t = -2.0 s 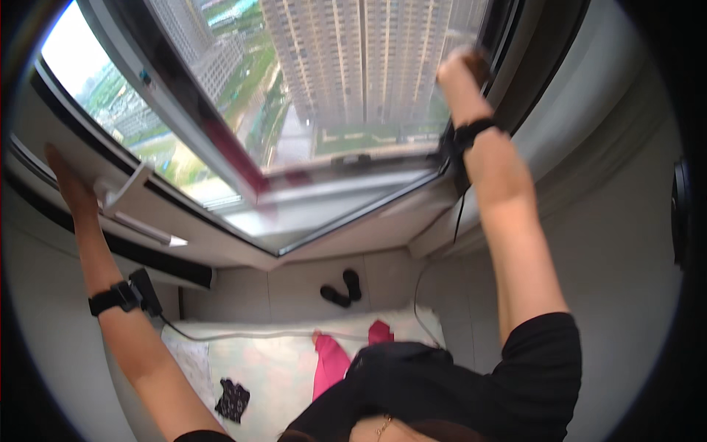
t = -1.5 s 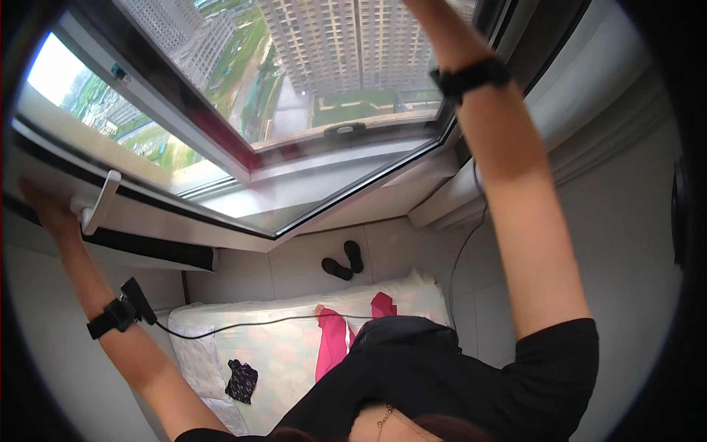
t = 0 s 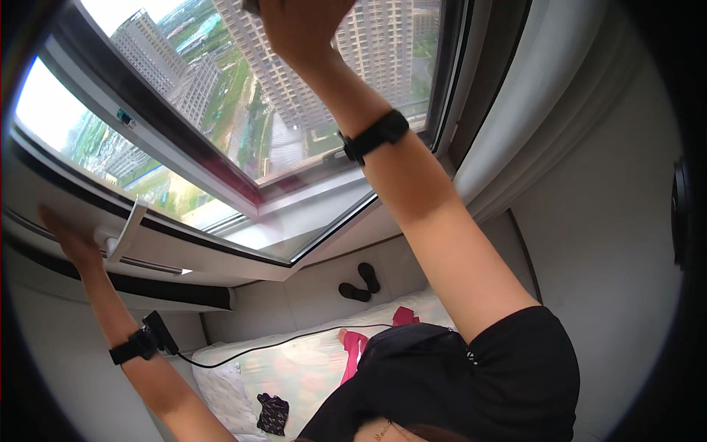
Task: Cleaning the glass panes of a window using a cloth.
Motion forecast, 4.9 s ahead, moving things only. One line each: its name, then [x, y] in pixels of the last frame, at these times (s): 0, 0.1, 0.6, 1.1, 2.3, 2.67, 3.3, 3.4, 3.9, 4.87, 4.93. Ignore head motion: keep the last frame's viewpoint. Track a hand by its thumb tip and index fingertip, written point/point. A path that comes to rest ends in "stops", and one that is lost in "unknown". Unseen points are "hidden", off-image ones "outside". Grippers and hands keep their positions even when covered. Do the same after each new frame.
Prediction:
gray cleaning cloth: [252, 6] [313, 19] [424, 123] [400, 139] [379, 150] [355, 199] [177, 119] [190, 118] [345, 177] [144, 163] [158, 156]
hinged window sash with white handle: [271, 116] [276, 115] [280, 137] [264, 132] [259, 141] [257, 139] [231, 183] [224, 187] [237, 184] [200, 209] [197, 214]
left hand: [46, 209]/[46, 199] [44, 208]/[46, 198] [28, 220]/[34, 206] [40, 210]/[37, 204] [36, 217]/[41, 201] [33, 220]/[38, 207] [51, 194]/[69, 166] [55, 189]/[76, 161] [49, 204]/[56, 178] [55, 174]/[93, 157] [58, 181]/[96, 162]
right hand: outside [306, 11]/outside [412, 121]/[426, 114] [402, 135]/[408, 136] [374, 152]/[396, 135] [365, 187]/[371, 190] [167, 100]/[191, 34] [177, 116]/[200, 51] [341, 178]/[367, 159] [134, 177]/[127, 127] [150, 185]/[142, 139]

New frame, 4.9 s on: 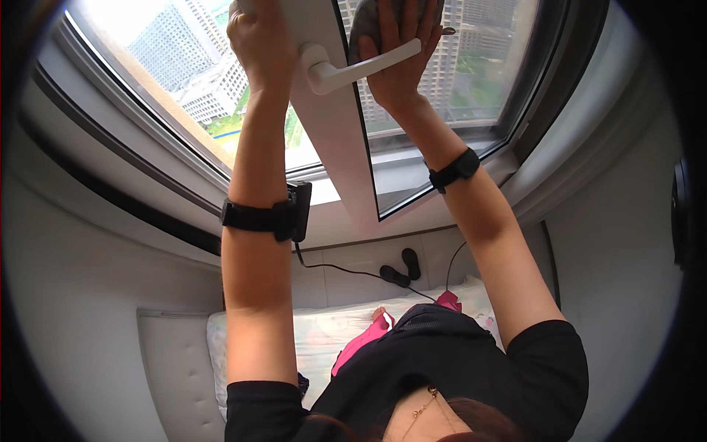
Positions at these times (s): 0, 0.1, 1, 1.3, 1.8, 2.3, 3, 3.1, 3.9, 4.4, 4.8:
gray cleaning cloth: [389, 24] [396, 29] [394, 208] [391, 191] [416, 42] [514, 34] outside outside outside [553, 33] [515, 114]
hinged window sash with white handle: [425, 83] [431, 82] [411, 112] [433, 101] [441, 32] outside [428, 3] [420, 1] [382, 19] [377, 37] [382, 55]
left hand: outside/[287, 3] outside/[296, 7] outside outside outside outside/[274, 3] [199, 51]/[212, 57] [183, 59]/[187, 61] [132, 120]/[106, 124] [132, 105]/[82, 129] [116, 65]/[78, 98]
right hand: [364, 31]/outside [367, 49]/[381, 10] [405, 201]/[411, 200] [408, 190]/[409, 189] [393, 65]/[410, 28] [504, 35]/[519, 26] outside outside outside [552, 34]/[561, 31] [519, 108]/[522, 111]

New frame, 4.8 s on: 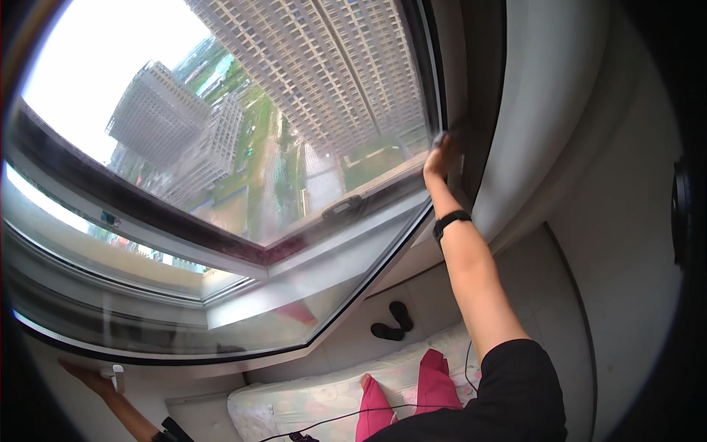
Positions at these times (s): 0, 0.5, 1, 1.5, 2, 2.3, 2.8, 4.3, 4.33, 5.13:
gray cleaning cloth: [442, 141] [436, 112] hidden hidden hidden hidden [39, 255] hidden hidden hidden
hinged window sash with white handle: [232, 171] [226, 158] [162, 128] [148, 122] [133, 146] [93, 194] [74, 234] [35, 285] [33, 283] hidden
left hand: [62, 360]/[59, 353] [72, 348]/[69, 343] [85, 327]/[90, 307] [83, 339]/[89, 315] [80, 323]/[94, 304] [72, 324]/[92, 305] [68, 315]/[84, 287] [78, 317]/[82, 284] [78, 315]/[82, 283] [91, 331]/[98, 296]
right hand: [443, 133]/[453, 131] [430, 105]/[443, 107] unknown

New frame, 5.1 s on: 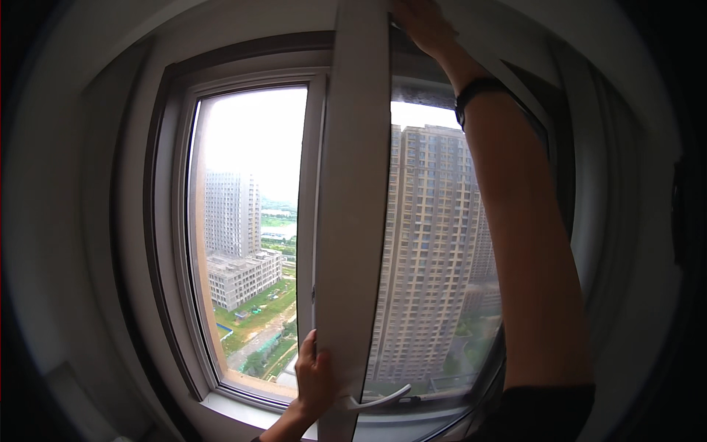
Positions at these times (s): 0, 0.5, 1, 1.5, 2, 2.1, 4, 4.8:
gray cleaning cloth: [464, 63] [495, 58] [476, 55] [353, 61] [317, 275] [318, 282] outside [433, 433]
hinged window sash with white handle: [436, 243] [431, 233] [429, 241] [430, 286] [394, 335] [395, 335] hidden hidden
left hand: [326, 347]/[321, 330] [301, 362]/[305, 351] [308, 345]/[314, 337] [315, 325]/[333, 305] [291, 296]/[325, 287] [290, 294]/[324, 286] unknown
right hand: [395, 17]/[397, 6] [487, 63]/[485, 51] [462, 62]/[471, 47] [357, 78]/[351, 48] [328, 275]/[316, 255] [328, 285]/[317, 268] outside [437, 427]/[437, 431]

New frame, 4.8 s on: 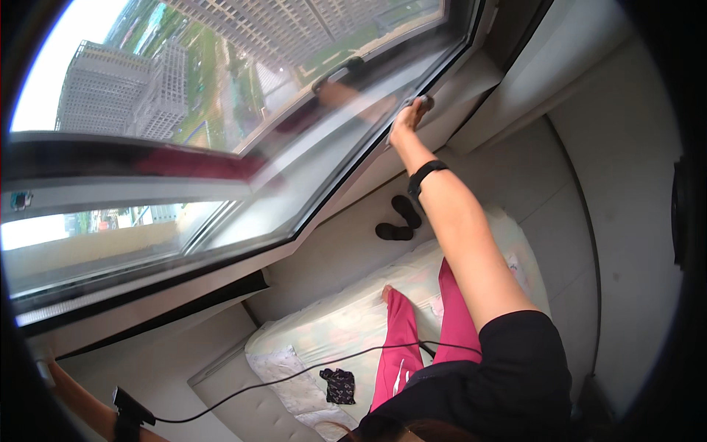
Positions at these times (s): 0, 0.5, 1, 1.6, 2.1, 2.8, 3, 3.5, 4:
gray cleaning cloth: [420, 105] [458, 51] [366, 144] [137, 206] [335, 371] [159, 405] [164, 372] [151, 381] hidden
hinged window sash with white handle: hidden hidden hidden [130, 145] [86, 412] hidden hidden hidden hidden
right hand: [419, 95]/[424, 99] [462, 46]/[463, 51] [364, 135]/[377, 134] [155, 251]/[119, 206] [416, 412]/[299, 341] unknown

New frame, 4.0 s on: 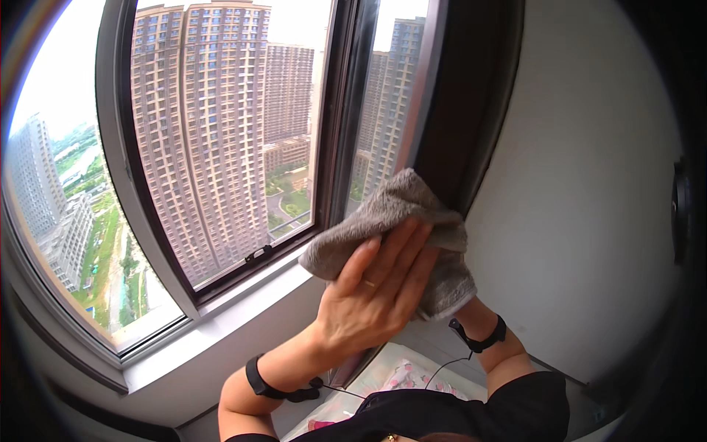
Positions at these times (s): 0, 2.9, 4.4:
gray cleaning cloth: [392, 232] [445, 190] outside
hinged window sash with white handle: [420, 133] [451, 186] [425, 165]
left hand: [407, 273]/[416, 247] [441, 248]/[468, 197] unknown

